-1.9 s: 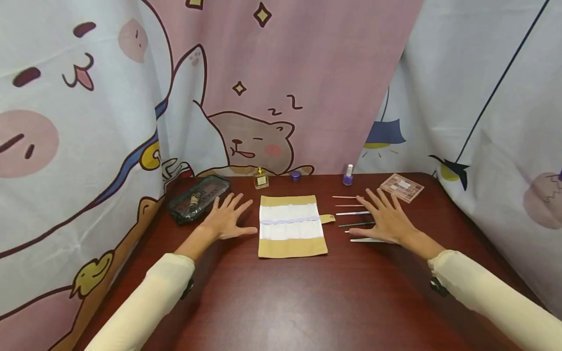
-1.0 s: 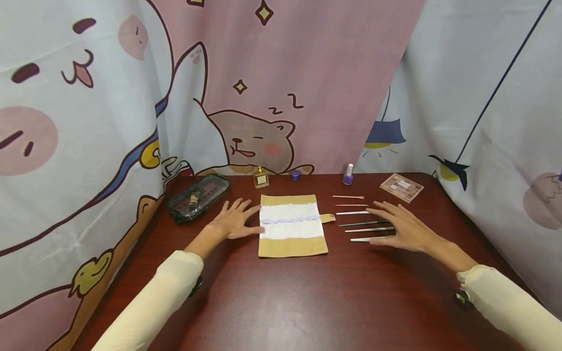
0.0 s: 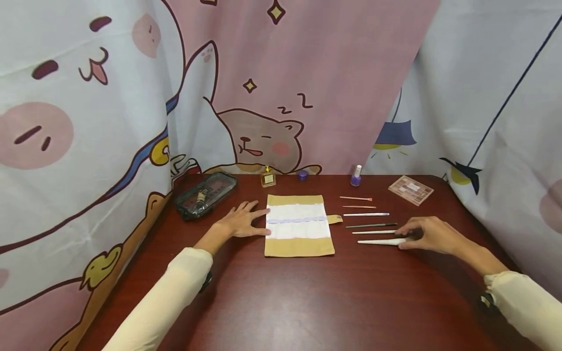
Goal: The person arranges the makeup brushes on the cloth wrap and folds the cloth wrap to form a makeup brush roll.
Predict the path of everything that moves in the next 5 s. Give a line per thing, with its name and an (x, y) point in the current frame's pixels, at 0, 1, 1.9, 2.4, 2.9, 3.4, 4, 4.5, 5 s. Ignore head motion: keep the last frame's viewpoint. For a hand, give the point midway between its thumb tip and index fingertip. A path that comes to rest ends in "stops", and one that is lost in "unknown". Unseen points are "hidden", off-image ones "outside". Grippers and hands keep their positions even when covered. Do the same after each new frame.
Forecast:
large white powder brush: (386, 242) (386, 234) (364, 212) (343, 200) (323, 194) (303, 195) (283, 193) (276, 198) (276, 206)
right hand: (404, 242) (402, 234) (373, 198) (352, 180) (328, 175) (308, 175) (289, 174) (282, 181) (281, 188)

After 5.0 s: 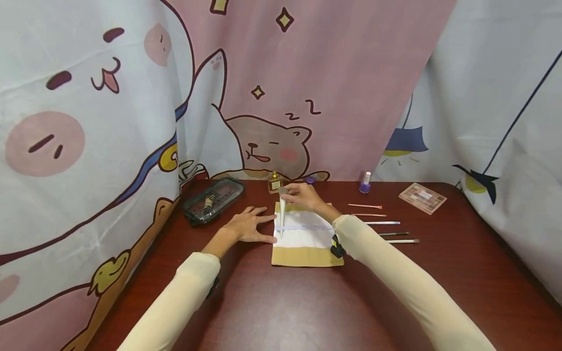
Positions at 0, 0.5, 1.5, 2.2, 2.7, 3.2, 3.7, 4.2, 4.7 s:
large white powder brush: (283, 213) (282, 222) (282, 230) stops
right hand: (288, 194) (287, 206) (288, 222) (308, 219) (331, 223) (360, 224) (397, 229) (412, 238) (415, 241)

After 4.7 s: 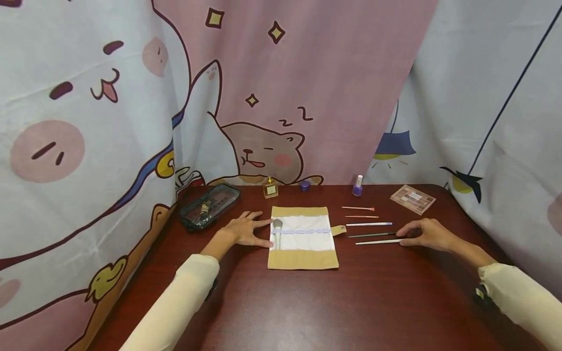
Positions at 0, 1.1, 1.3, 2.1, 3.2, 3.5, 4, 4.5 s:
slim cream makeup brush: (382, 242) (380, 227) (375, 225) (345, 216) (300, 206) (294, 206) (289, 209) (288, 219)
right hand: (406, 240) (398, 207) (388, 200) (350, 192) (309, 184) (303, 186) (296, 192) (295, 201)

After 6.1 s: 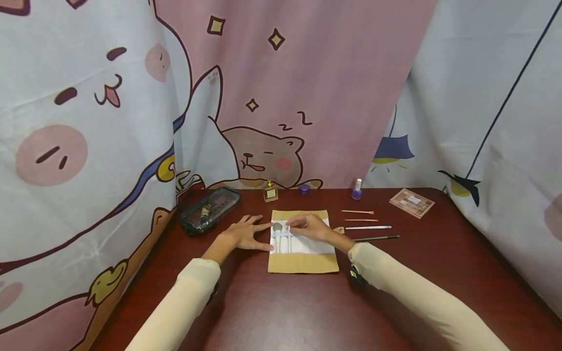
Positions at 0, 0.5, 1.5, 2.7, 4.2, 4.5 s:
dark green makeup brush: (375, 238) (375, 238) (375, 238) (375, 238) (384, 245) (387, 240)
right hand: (295, 228) (298, 229) (327, 221) (386, 229) (402, 236) (402, 227)

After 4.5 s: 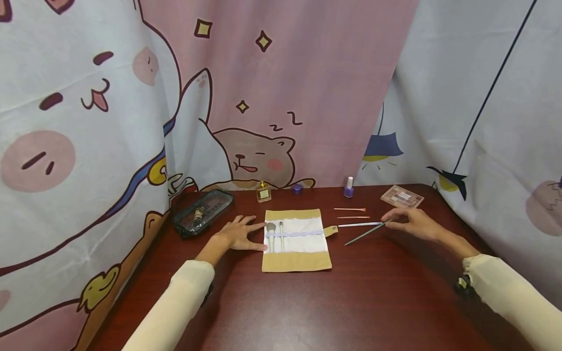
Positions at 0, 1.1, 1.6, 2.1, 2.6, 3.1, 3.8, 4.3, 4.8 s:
dark green makeup brush: (367, 233) (360, 225) (349, 224) (327, 219) (309, 214) (297, 212) (293, 211) (292, 218) (294, 227)
right hand: (392, 223) (374, 200) (353, 198) (333, 194) (313, 191) (302, 191) (298, 190) (296, 197) (298, 207)

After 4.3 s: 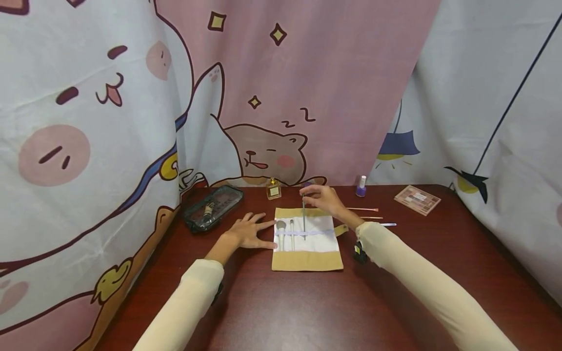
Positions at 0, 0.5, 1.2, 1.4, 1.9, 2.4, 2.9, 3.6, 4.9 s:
dark green makeup brush: (304, 217) (305, 226) (304, 236) stops
right hand: (308, 196) (310, 206) (308, 223) (308, 225) (309, 226) (311, 227) (331, 222) (383, 213) (396, 226)

